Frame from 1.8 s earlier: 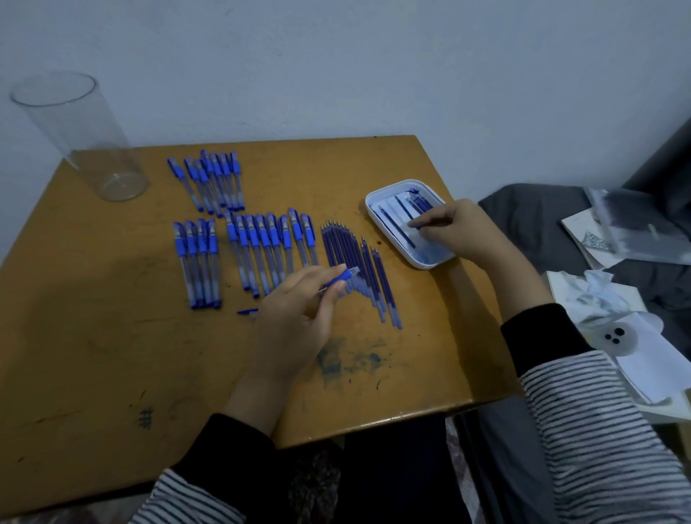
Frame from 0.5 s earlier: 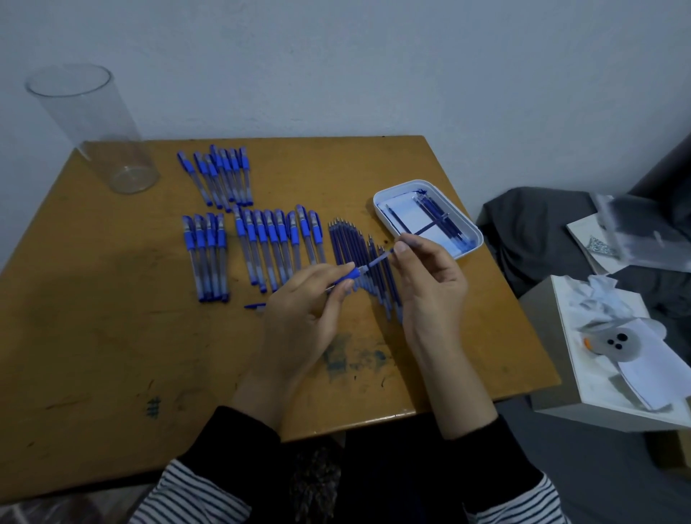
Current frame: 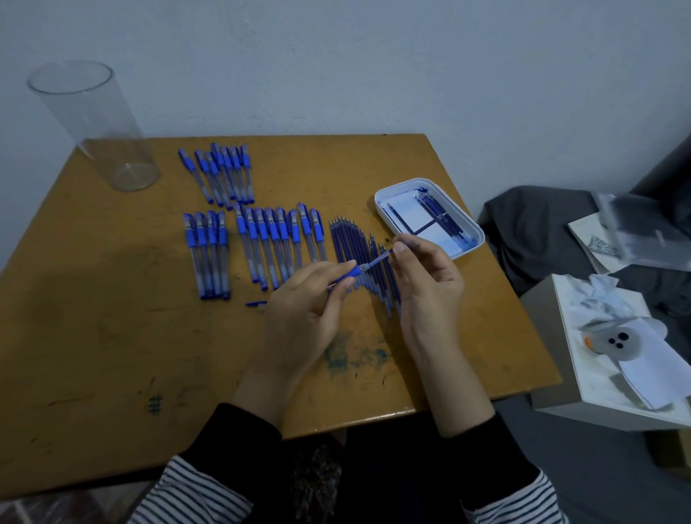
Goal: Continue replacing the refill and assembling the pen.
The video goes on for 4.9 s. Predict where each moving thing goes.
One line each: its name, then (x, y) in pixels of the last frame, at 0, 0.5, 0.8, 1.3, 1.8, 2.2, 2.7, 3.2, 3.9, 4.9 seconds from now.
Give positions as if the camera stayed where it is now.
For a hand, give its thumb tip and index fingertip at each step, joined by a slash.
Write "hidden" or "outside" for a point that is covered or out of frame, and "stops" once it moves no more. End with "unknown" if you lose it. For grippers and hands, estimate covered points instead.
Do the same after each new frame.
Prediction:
clear pen barrel with blue grip: (341, 279) (334, 276) (332, 273) (332, 274) (287, 284) (233, 299) (230, 309) (230, 311) (240, 315) (243, 318)
blue ink refill: (403, 243) (394, 239) (378, 245) (362, 256) (319, 268) (266, 280) (261, 293) (263, 295) hidden hidden
small metal pen tip cone: hidden hidden hidden hidden hidden (291, 311) (283, 304) (280, 285) (270, 304) (271, 308)
left hand: (347, 282)/(345, 259) (340, 276)/(336, 256) (338, 274)/(334, 254) (339, 274)/(336, 253) (294, 286)/(294, 263) (238, 299)/(239, 281) (238, 309)/(241, 289) (240, 312)/(242, 292) (247, 318)/(248, 298) (252, 319)/(251, 302)
right hand: (399, 250)/(399, 238) (388, 252)/(384, 237) (365, 258)/(374, 234) (375, 257)/(375, 242) (347, 273)/(343, 252) (299, 310)/(295, 293) (291, 305)/(289, 296) (287, 291)/(286, 280) (272, 300)/(267, 301) (272, 301)/(269, 304)

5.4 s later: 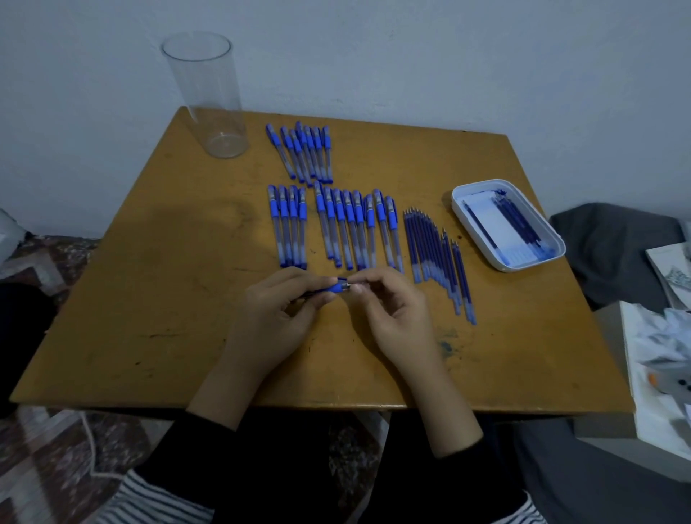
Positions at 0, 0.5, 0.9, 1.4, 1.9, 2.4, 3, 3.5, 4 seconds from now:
clear pen barrel with blue grip: (322, 291) (320, 291) (293, 272) (296, 276) (307, 281) (311, 283) (315, 284) stops
small metal pen tip cone: (351, 285) (351, 285) (324, 261) (329, 268) (337, 275) hidden hidden hidden hidden
left hand: (328, 293)/(329, 276) (324, 295)/(328, 278) (297, 273)/(303, 263) (300, 277)/(308, 267) (308, 282)/(317, 273) stops
right hand: (355, 285)/(349, 279) (353, 288)/(350, 279) (353, 288)/(355, 269) (366, 279)/(360, 269) (374, 277)/(365, 264) (365, 279)/(359, 263) (360, 282)/(360, 273) (357, 285)/(359, 287) (356, 284)/(355, 278)

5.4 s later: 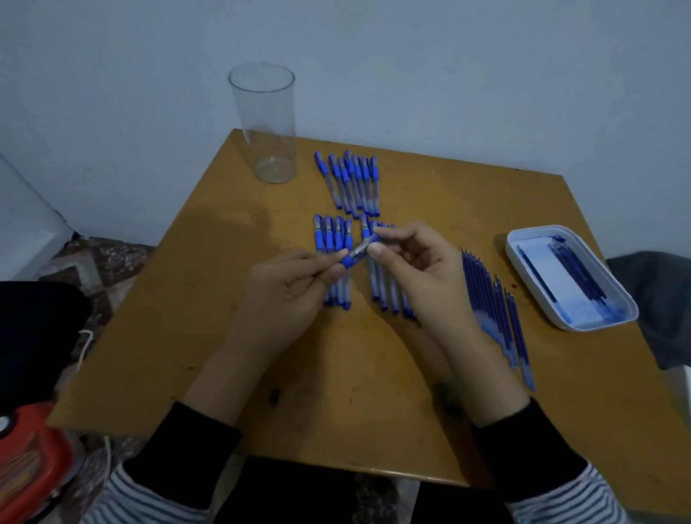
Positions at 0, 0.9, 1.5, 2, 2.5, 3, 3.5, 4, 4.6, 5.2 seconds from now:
clear pen barrel with blue grip: (338, 267) (312, 249) (310, 256) stops
clear and blue pen cap: (364, 247) (309, 216) stops
clear pen barrel with blue grip: (376, 188) (376, 188) (376, 188) (375, 189) (380, 190) (384, 191) (385, 192) (380, 248) (384, 322) (382, 325)
clear and blue pen cap: (375, 163) (375, 163) (375, 163) (373, 162) (373, 163) (372, 167) (366, 153) (387, 191) (409, 300) (407, 302)
left hand: (335, 264)/(338, 245) (287, 224)/(287, 205) (288, 225)/(287, 205) (293, 220)/(289, 203) (315, 224)/(305, 202) (316, 226)/(306, 201) (335, 210)/(335, 180) (383, 231)/(375, 194) (392, 329)/(405, 307) (383, 324)/(400, 302)
right hand: (375, 252)/(374, 239) (305, 204)/(302, 201) (304, 207)/(300, 205) (377, 186)/(375, 183) (383, 193)/(376, 186) (388, 198)/(382, 188) (396, 214)/(391, 194) (406, 288)/(403, 264) (414, 311)/(421, 298) (411, 312)/(423, 311)

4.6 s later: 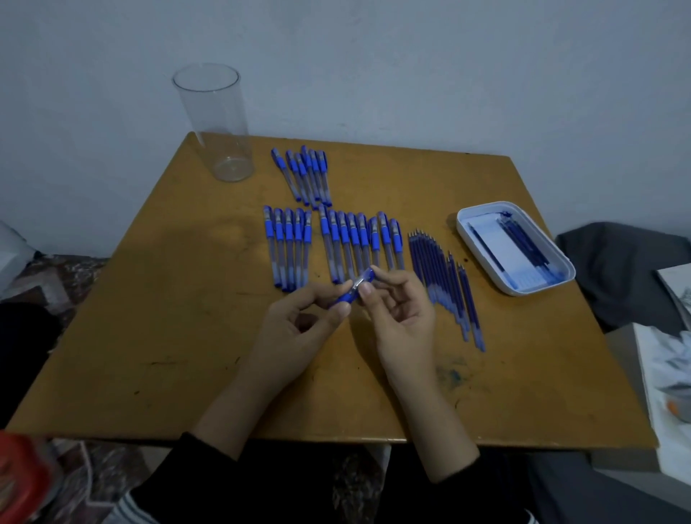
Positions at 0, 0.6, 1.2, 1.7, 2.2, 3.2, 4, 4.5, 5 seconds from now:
clear pen barrel with blue grip: (339, 301) (338, 305) (338, 307) (338, 309) (341, 309) (310, 301) (339, 320) stops
clear and blue pen cap: (364, 280) (362, 282) (363, 284) (364, 287) (390, 273) (356, 313) hidden hidden hidden
small metal pen tip cone: hidden hidden hidden hidden (359, 287) (343, 289) (365, 317) stops
left hand: (345, 306)/(354, 283) (336, 303)/(351, 280) (336, 303)/(353, 282) (335, 303)/(354, 281) (343, 310)/(352, 272) (320, 303)/(320, 289) (344, 321)/(349, 307) (340, 322)/(349, 307) (338, 322)/(349, 306)
right hand: (365, 287)/(371, 275) (364, 289)/(373, 287) (363, 282)/(372, 281) (365, 284)/(373, 286) (394, 269)/(400, 257) (362, 319)/(364, 308) (366, 315)/(364, 311) (367, 317)/(364, 312) (359, 327)/(365, 308)

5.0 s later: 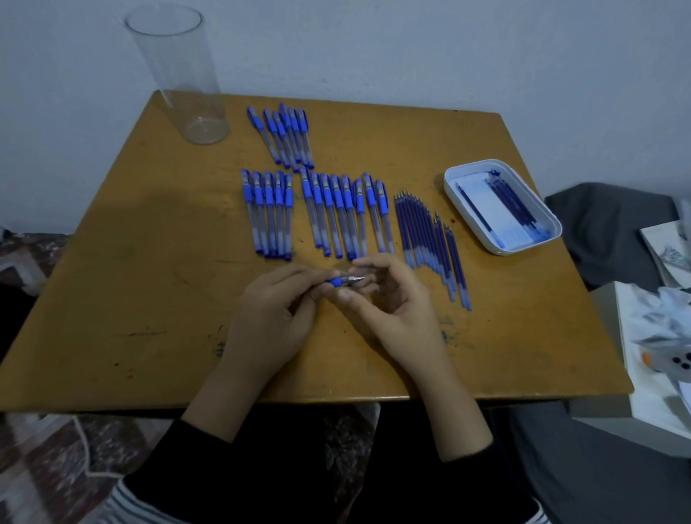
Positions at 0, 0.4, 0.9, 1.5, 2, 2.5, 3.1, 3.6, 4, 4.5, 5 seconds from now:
clear pen barrel with blue grip: (326, 284) (324, 282) (325, 283) (307, 274) (311, 277) (326, 287) (316, 276) (323, 250) (338, 221) stops
small metal pen tip cone: (355, 279) (354, 277) (359, 280) (372, 275) (368, 281) stops
blue ink refill: hidden hidden hidden (336, 262) (340, 268) (351, 282) (359, 261) (430, 226) (422, 229) (404, 227) (405, 231)
left hand: (323, 285)/(334, 269) (325, 282)/(332, 267) (326, 286)/(336, 268) (310, 272)/(314, 258) (315, 276)/(320, 261) (328, 287)/(337, 269) (321, 277)/(323, 253) (327, 250)/(331, 228) (342, 222)/(347, 200) stops
right hand: (344, 289)/(350, 269) (348, 283)/(350, 262) (357, 286)/(353, 273) (372, 279)/(366, 267) (368, 289)/(364, 276) (355, 289)/(351, 269) (388, 258)/(379, 246) (456, 205)/(454, 187) (427, 196)/(416, 188) (402, 204)/(398, 198) (431, 194)/(425, 191)

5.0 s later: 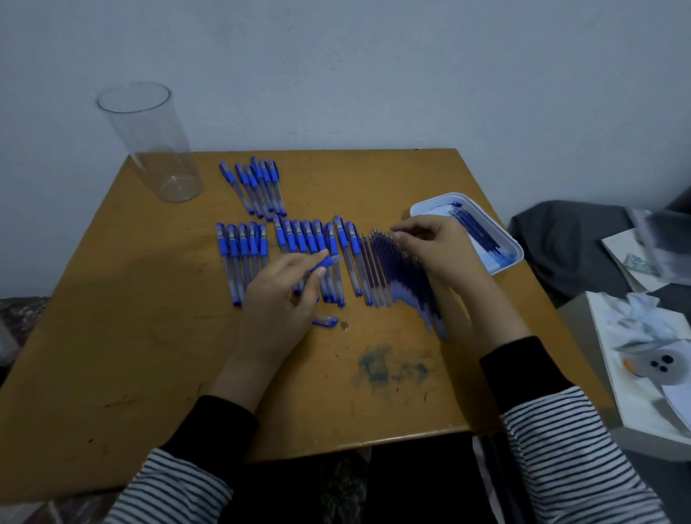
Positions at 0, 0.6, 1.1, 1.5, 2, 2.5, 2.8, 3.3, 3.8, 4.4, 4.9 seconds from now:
clear pen barrel with blue grip: (313, 270) (356, 276) (353, 282) (352, 283) (352, 283) (348, 280) (351, 283) (358, 287) (359, 288) (347, 284) (291, 310)
blue ink refill: (442, 242) (442, 242) (449, 241) (444, 226) (420, 242) (416, 242) (411, 245) (407, 262) (398, 270) (381, 269) (321, 294)
left hand: (318, 268)/(321, 247) (355, 275)/(353, 254) (355, 280)/(354, 259) (355, 281)/(354, 259) (357, 281)/(355, 259) (353, 279)/(351, 256) (354, 281)/(353, 259) (361, 286)/(360, 265) (364, 289)/(363, 267) (352, 284)/(351, 262) (298, 310)/(295, 289)
right hand: (398, 232)/(392, 229) (454, 247)/(449, 238) (450, 245)/(444, 242) (448, 238)/(443, 220) (414, 245)/(419, 234) (411, 249)/(417, 236) (397, 263)/(394, 251) (412, 263)/(408, 246) (420, 267)/(414, 256) (391, 277)/(391, 251) (350, 325)/(348, 306)

